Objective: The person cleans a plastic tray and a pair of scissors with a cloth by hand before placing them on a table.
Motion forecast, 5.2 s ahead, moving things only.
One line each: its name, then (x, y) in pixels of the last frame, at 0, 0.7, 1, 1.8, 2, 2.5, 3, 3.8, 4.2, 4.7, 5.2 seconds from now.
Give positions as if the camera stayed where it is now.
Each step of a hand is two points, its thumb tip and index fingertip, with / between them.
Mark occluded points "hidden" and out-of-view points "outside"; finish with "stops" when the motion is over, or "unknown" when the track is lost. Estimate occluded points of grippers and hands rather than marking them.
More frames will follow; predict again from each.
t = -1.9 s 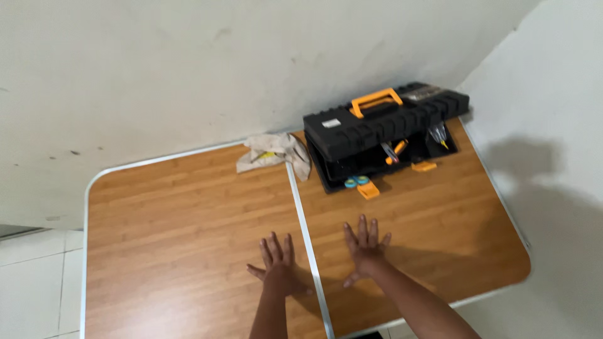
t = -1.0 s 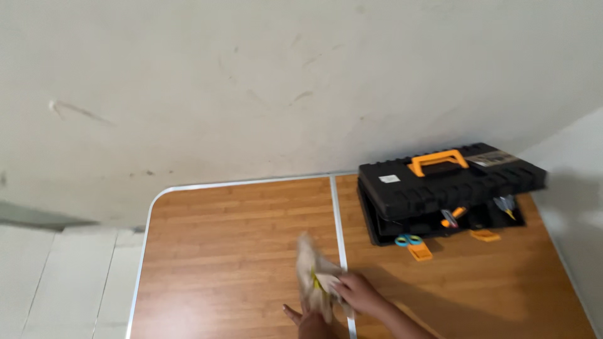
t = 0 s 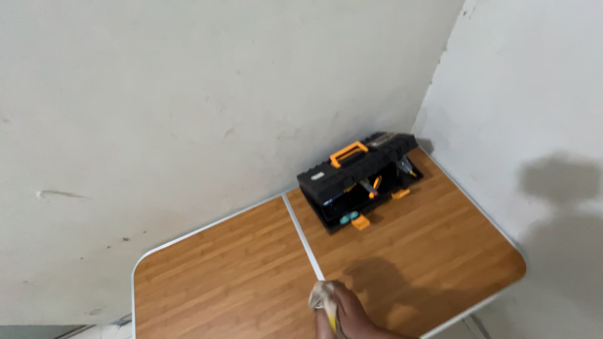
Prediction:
beige cloth with yellow stripe: (324, 299) (343, 265) (420, 259) (467, 273) stops
black toolbox with orange handle: (358, 180) (358, 180) (358, 180) (366, 177) (359, 189) (329, 237) (274, 293) outside outside (199, 329) (199, 329)
left hand: (336, 286)/(334, 275) (331, 251)/(351, 250) (367, 258)/(374, 256) (322, 228)/(320, 234) (315, 239)/(310, 243) (287, 294)/(286, 296) outside outside outside (140, 338)/(130, 326) outside/(142, 335)
right hand: (331, 288)/(325, 278) (352, 257)/(340, 250) (410, 250)/(413, 240) (408, 180)/(408, 182) (404, 194)/(406, 195) (380, 233)/(380, 228) (339, 271)/(338, 260) (300, 304)/(300, 291) (297, 311)/(298, 298) (293, 315)/(296, 305) (291, 320)/(291, 305)

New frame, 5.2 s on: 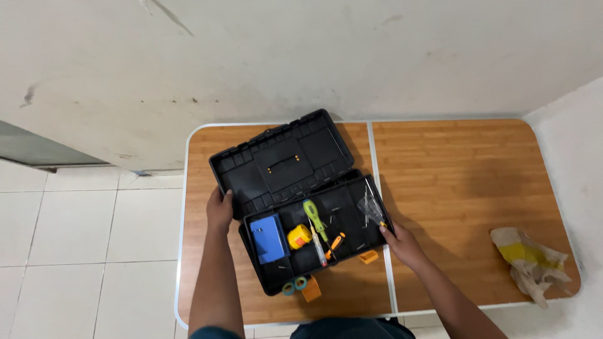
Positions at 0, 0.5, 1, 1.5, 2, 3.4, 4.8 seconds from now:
small clear plastic bag: (371, 207) (375, 202) (390, 185) (427, 217) (432, 215) (427, 222) (427, 222)
yellow round plastic part: (299, 236) (299, 236) (299, 236) (299, 236) (299, 236) (300, 232) (370, 218)
green-handled screwdriver: (315, 218) (315, 218) (315, 218) (315, 218) (315, 218) (305, 218) (388, 192)
left hand: (230, 191)/(227, 183) (240, 283)/(244, 278) (256, 265)/(250, 257) (283, 251)/(265, 242) (296, 247)/(274, 245) (295, 246)/(274, 247) (295, 238)/(286, 241)
right hand: (381, 228)/(379, 216) (373, 220)/(393, 197) (392, 206)/(403, 193) (427, 225)/(438, 218) (437, 222)/(455, 211) (300, 241)/(311, 221) (384, 195)/(388, 201)

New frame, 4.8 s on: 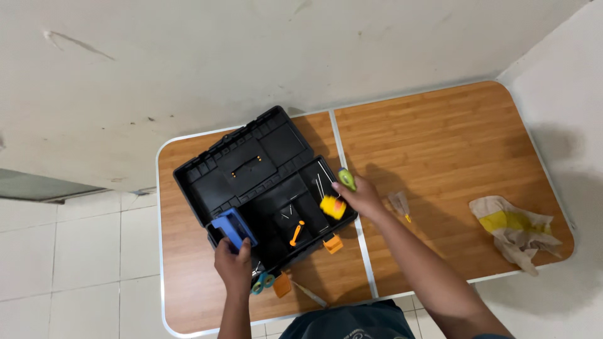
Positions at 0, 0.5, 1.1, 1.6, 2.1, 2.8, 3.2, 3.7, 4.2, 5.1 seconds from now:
blue plastic case: (234, 230) (247, 235) (403, 226) (396, 227) (399, 225) (391, 232) stops
yellow round plastic part: (333, 207) (337, 213) (409, 168) (397, 171) (394, 177) stops
green-handled screwdriver: (347, 180) (332, 197) (421, 159) (405, 163) (431, 182) (423, 196) stops
clear tester screwdriver: (310, 294) (310, 294) (310, 294) (310, 294) (310, 294) (310, 293) (372, 287) (454, 200) (441, 203) (441, 203)
orange and black screwdriver: (297, 233) (297, 233) (297, 233) (297, 233) (297, 233) (297, 233) (297, 233) (297, 233) (297, 233) (382, 224)
left hand: (247, 238)/(240, 241) (263, 246)/(251, 247) (416, 250)/(404, 224) (408, 249)/(396, 232) (410, 249)/(398, 228) (315, 288)/(309, 300) (372, 290)/(367, 294) (416, 275)/(412, 276) (274, 316)/(281, 319) (236, 251)/(228, 251)
right hand: (335, 184)/(343, 189) (329, 214)/(341, 203) (415, 170)/(423, 159) (404, 173)/(409, 158) (430, 186)/(435, 181) (428, 194)/(434, 192) (394, 273)/(394, 271) (455, 211)/(461, 210) (449, 200)/(455, 207) (404, 205)/(407, 199)

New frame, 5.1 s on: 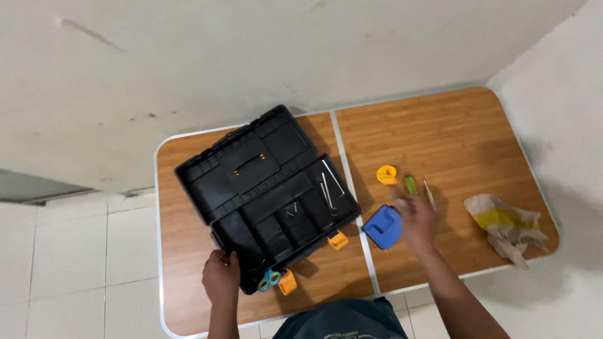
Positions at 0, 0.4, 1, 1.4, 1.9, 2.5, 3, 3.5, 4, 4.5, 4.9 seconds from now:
black plastic compartment tray: (285, 222) (288, 221) (287, 226) (275, 224) (272, 222) (262, 221) (264, 219) (273, 222) (274, 223) (264, 228) (263, 224)
orange and black screwdriver: (379, 221) (417, 217) stops
pair of metal hex keys: (326, 193) (326, 193) (326, 193) (327, 193) (323, 190) (376, 188) (369, 197) stops
long silver hex key: (334, 178) (334, 178) (334, 178) (334, 178) (334, 178) (334, 178) (334, 178) (332, 173) (354, 169) (374, 165) (372, 189)
left hand: (234, 253)/(224, 253) (234, 252)/(228, 254) (229, 256)/(224, 259) (219, 251)/(223, 257) (215, 252)/(223, 256) (199, 267)/(209, 268) (199, 273)/(210, 272) (207, 267)/(217, 270) (209, 261)/(220, 268) (200, 266)/(207, 268) (195, 273)/(206, 273)
right hand: (402, 203)/(403, 197) (418, 224)/(423, 228) (374, 213)/(375, 207) (325, 201)/(332, 202) (322, 201)/(328, 198) (373, 189)/(381, 196) (368, 195)/(376, 200) (333, 184)/(340, 178) (332, 187)/(340, 185) (371, 171)/(371, 171) (370, 192)/(373, 192)

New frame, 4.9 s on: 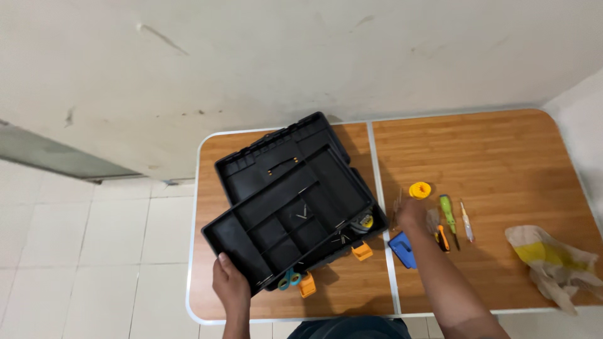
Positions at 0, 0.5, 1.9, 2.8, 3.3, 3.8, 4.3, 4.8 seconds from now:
black plastic compartment tray: (288, 219) (294, 216) (297, 211) (312, 221) (312, 213) (311, 212) (291, 207) (305, 183)
small metal hex keys: (302, 213) (302, 213) (302, 213) (302, 213) (325, 206) (326, 206) (395, 222) (393, 221)
left hand: (222, 254)/(231, 257) (225, 254)/(238, 256) (233, 252)/(244, 253) (246, 256)/(258, 258) (252, 254)/(259, 253) (251, 245)/(257, 249) (231, 248)/(241, 251) (240, 238)/(251, 230)
right hand: (397, 204)/(399, 204) (406, 188)/(412, 195) (406, 213)/(410, 212) (342, 224)/(344, 220) (330, 211)/(332, 214) (328, 212)/(332, 211) (391, 214)/(401, 221) (394, 214)/(401, 220)

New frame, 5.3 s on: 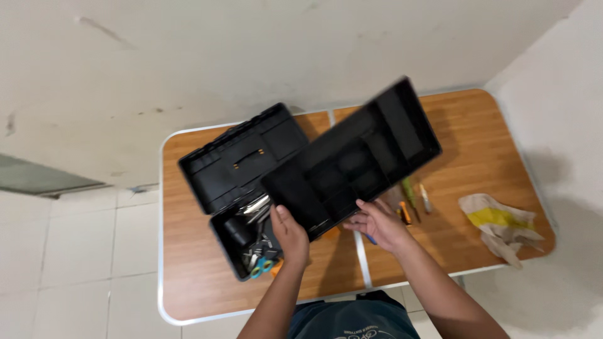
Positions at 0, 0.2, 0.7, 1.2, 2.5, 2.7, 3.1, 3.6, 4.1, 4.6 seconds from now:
black plastic compartment tray: (351, 162) (410, 162) (474, 196) (479, 178) (497, 121) (504, 127) (498, 142) (493, 152) (485, 153) (477, 160)
left hand: (280, 206)/(283, 195) (330, 190)/(334, 181) (397, 164)/(409, 165) (395, 173)/(405, 169) (368, 186)/(372, 183) (376, 183)/(379, 183) (374, 198)/(375, 197) (380, 206)/(379, 204) (378, 205)/(376, 203) (311, 242)/(309, 237)
right hand: (359, 201)/(351, 199) (396, 203)/(387, 192) (460, 191)/(465, 184) (466, 185)/(466, 182) (471, 169)/(473, 165) (519, 152)/(513, 151) (523, 152)/(523, 146) (510, 170)/(510, 163) (498, 173)/(502, 171) (521, 174)/(529, 167)

